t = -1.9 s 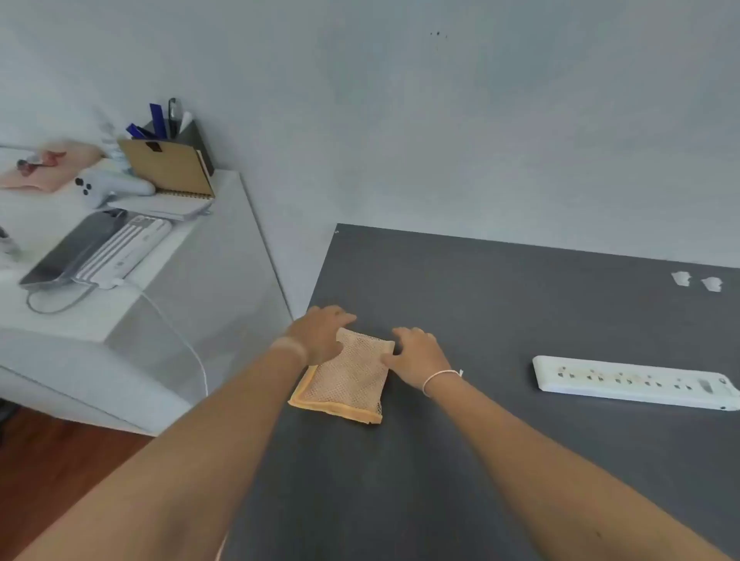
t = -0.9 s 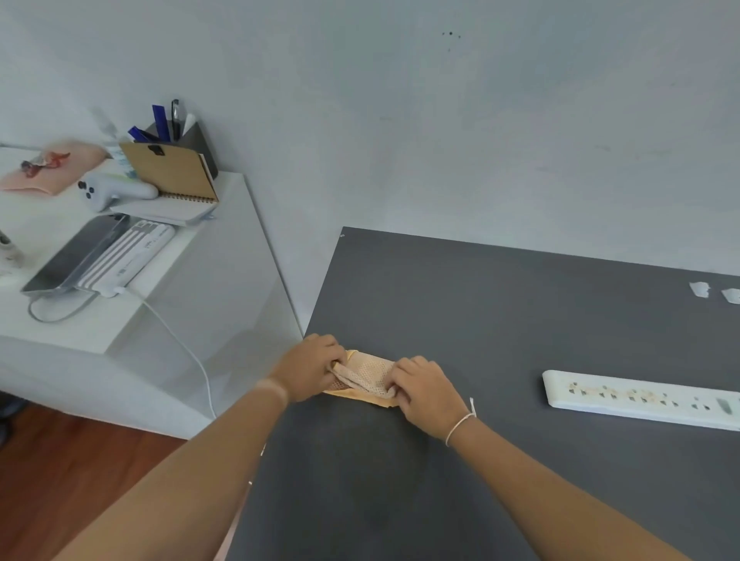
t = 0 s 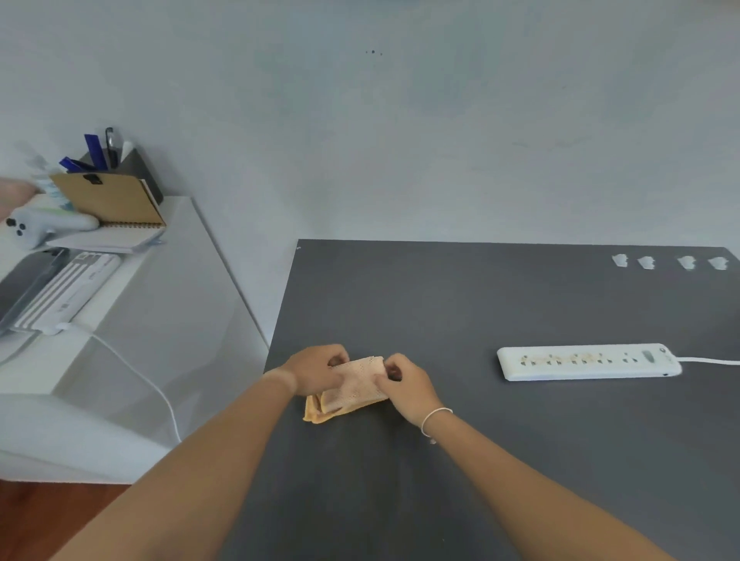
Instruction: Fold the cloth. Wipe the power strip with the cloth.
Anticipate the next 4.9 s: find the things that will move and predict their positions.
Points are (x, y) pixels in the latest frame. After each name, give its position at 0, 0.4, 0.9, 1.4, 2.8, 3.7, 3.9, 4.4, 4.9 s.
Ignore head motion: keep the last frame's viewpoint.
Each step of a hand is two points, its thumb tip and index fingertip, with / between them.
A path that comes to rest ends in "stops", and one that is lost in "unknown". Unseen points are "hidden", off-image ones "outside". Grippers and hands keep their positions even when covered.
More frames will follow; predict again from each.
orange cloth: (349, 389) (406, 330) (484, 304) (595, 299) (543, 354) (546, 361) (547, 334) (534, 335) (553, 365)
white power strip: (589, 362) (589, 362) (589, 362) (589, 362) (627, 356) (642, 351) (578, 368) (572, 369) (634, 351)
left hand: (338, 379)/(348, 372) (397, 330)/(404, 321) (478, 308)/(476, 299) (523, 320)/(511, 307) (518, 379)/(502, 343) stops
right hand: (375, 377)/(384, 379) (420, 329)/(418, 325) (496, 298)/(480, 295) (601, 280)/(591, 281) (555, 345)/(531, 341) (563, 348)/(544, 355) (563, 327)/(547, 331) (546, 332)/(527, 331) (562, 355)/(539, 356)

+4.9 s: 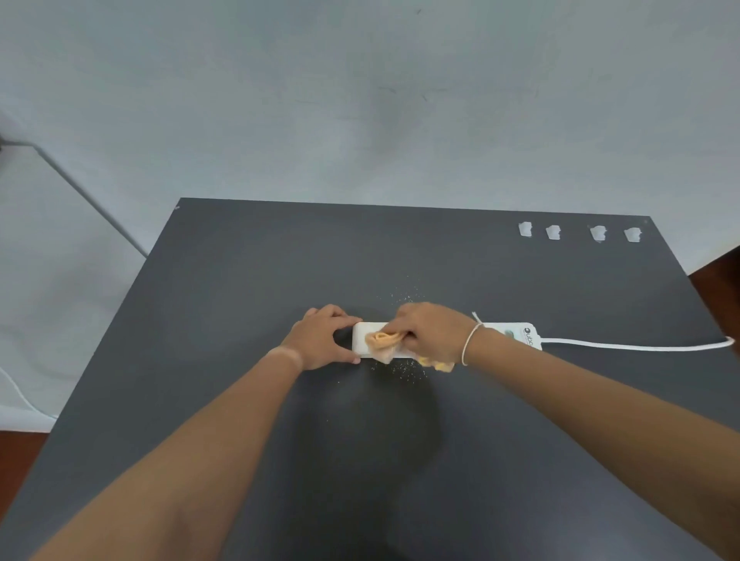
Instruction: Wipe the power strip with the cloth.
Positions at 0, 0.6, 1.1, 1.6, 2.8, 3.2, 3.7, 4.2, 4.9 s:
orange cloth: (391, 345) (413, 347) (452, 319) (477, 341) (507, 315) (525, 334) (553, 329) (560, 360) (484, 332)
white power strip: (491, 331) (386, 340) (446, 342) (436, 338) (472, 341) (468, 339) (475, 339) (477, 340) (444, 340)
left hand: (361, 356)/(363, 317) (360, 356)/(361, 315) (391, 354)/(392, 301) (407, 352)/(409, 313) (404, 355)/(408, 316) (440, 354)/(442, 304) (450, 354)/(454, 316) (448, 352)/(454, 316) (364, 354)/(370, 311)
right hand: (398, 335)/(381, 334) (425, 335)/(406, 332) (470, 312)/(454, 315) (492, 324)/(484, 340) (524, 304)/(518, 318) (542, 323)/(536, 333) (564, 321)/(552, 330) (568, 344)/(556, 356) (494, 321)/(477, 333)

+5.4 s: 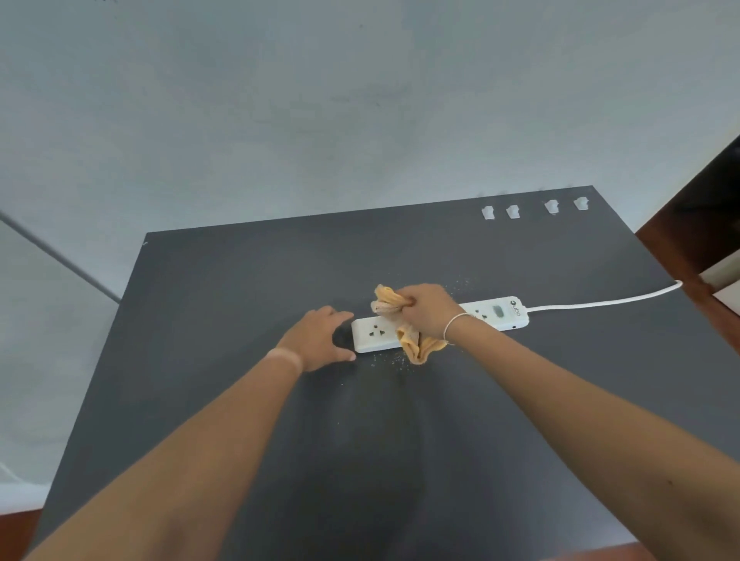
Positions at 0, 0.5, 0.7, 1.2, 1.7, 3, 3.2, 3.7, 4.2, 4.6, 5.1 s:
orange cloth: (402, 322) (439, 305) (428, 331) (429, 309) (437, 317) (557, 290) (549, 302) (511, 334) (464, 328) (437, 301) (415, 320)
white power strip: (472, 317) (429, 326) (397, 331) (419, 326) (404, 326) (460, 313) (461, 314) (448, 315) (413, 320) (424, 319) (386, 325)
left hand: (355, 354)/(351, 310) (363, 350)/(360, 308) (371, 347)/(372, 310) (367, 347)/(363, 311) (368, 342)/(362, 304) (420, 330)/(419, 297) (421, 331)/(420, 298) (407, 333)/(401, 290) (378, 337)/(372, 299) (376, 337)/(370, 299) (373, 340)/(364, 303)
right hand: (409, 310)/(393, 322) (457, 293)/(445, 301) (445, 319)/(432, 333) (449, 294)/(436, 298) (451, 304)/(444, 316) (555, 283)/(567, 293) (557, 292)/(557, 303) (513, 312)/(504, 326) (463, 306)/(452, 316) (451, 286)/(440, 298) (426, 308)/(420, 319)

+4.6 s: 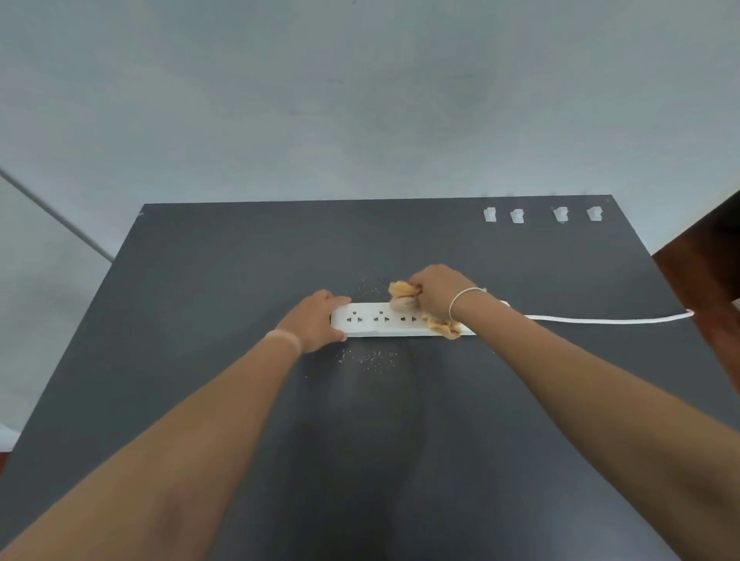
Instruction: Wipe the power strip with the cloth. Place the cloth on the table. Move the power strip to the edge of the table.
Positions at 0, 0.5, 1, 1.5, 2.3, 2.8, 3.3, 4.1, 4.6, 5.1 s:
orange cloth: (413, 303) (388, 320) (405, 322) (458, 312) (352, 270) (252, 287) (136, 364) (149, 372) stops
white power strip: (399, 320) (360, 322) (373, 319) (418, 317) (410, 322) (410, 322) (410, 322) (410, 322) (406, 318) (442, 316)
left hand: (347, 333)/(348, 293) (344, 335)/(342, 296) (342, 335)/(341, 297) (339, 335)/(341, 296) (327, 222)/(338, 249) (216, 271)/(232, 278) (96, 321)/(115, 328) (194, 283)/(206, 271) (358, 296)/(361, 279) (397, 331)/(389, 291)
right hand: (429, 290)/(417, 301) (400, 309)/(393, 320) (415, 305)/(402, 318) (476, 297)/(464, 309) (343, 244)/(347, 231) (260, 259)/(257, 258) (173, 333)/(175, 337) (278, 297)/(289, 287) (452, 309)/(453, 292) (484, 328)/(481, 289)

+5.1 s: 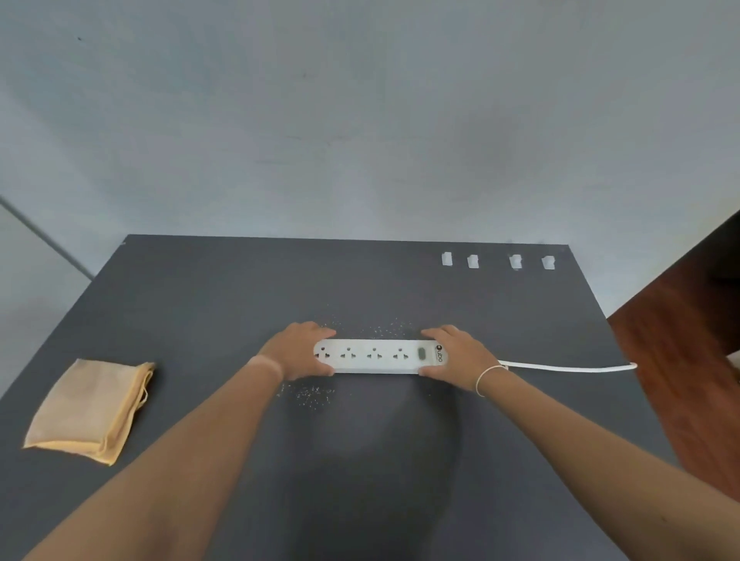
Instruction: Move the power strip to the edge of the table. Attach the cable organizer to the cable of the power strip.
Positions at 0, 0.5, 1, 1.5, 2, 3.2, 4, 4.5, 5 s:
white power strip: (372, 356) (378, 317) (375, 252) (367, 257) (365, 261) (326, 261) stops
white power strip cable: (562, 369) (562, 369) (562, 369) (562, 369) (562, 369) (531, 294) (529, 288) stops
left hand: (333, 368)/(334, 328) (334, 329)/(337, 299) (335, 260)/(335, 234) (335, 259)/(337, 239) (332, 258)/(336, 239) (389, 255)/(392, 236) (448, 257)/(450, 254) (449, 254)/(449, 258) (442, 246)/(435, 260)
right hand: (418, 370)/(422, 331) (427, 333)/(425, 297) (425, 262)/(422, 230) (414, 262)/(414, 240) (420, 263)/(422, 239) (466, 258)/(458, 254) stops

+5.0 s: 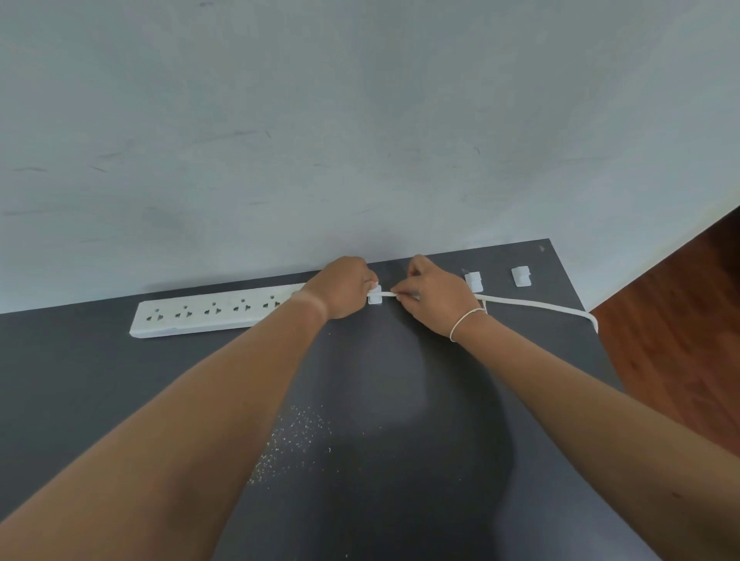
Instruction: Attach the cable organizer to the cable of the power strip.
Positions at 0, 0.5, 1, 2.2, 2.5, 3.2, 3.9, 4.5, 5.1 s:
white power strip cable: (497, 300) (494, 305) (430, 298) (424, 288) (428, 290) (470, 286) (465, 281) (478, 275) (504, 282)
left hand: (363, 278)/(358, 298) (366, 278)/(366, 293) (384, 279)/(372, 287) (401, 280)/(396, 294) (405, 281)/(402, 295) (476, 276)/(476, 292) (468, 274)/(464, 287) (487, 262)/(484, 264) (524, 272)/(516, 282)
right hand: (398, 290)/(393, 288) (400, 285)/(400, 294) (437, 296)/(438, 286) (446, 279)/(437, 281) (451, 286)/(443, 271) (511, 287)/(502, 284) (508, 267)/(499, 276) (551, 275)/(539, 266) (553, 278)/(540, 276)

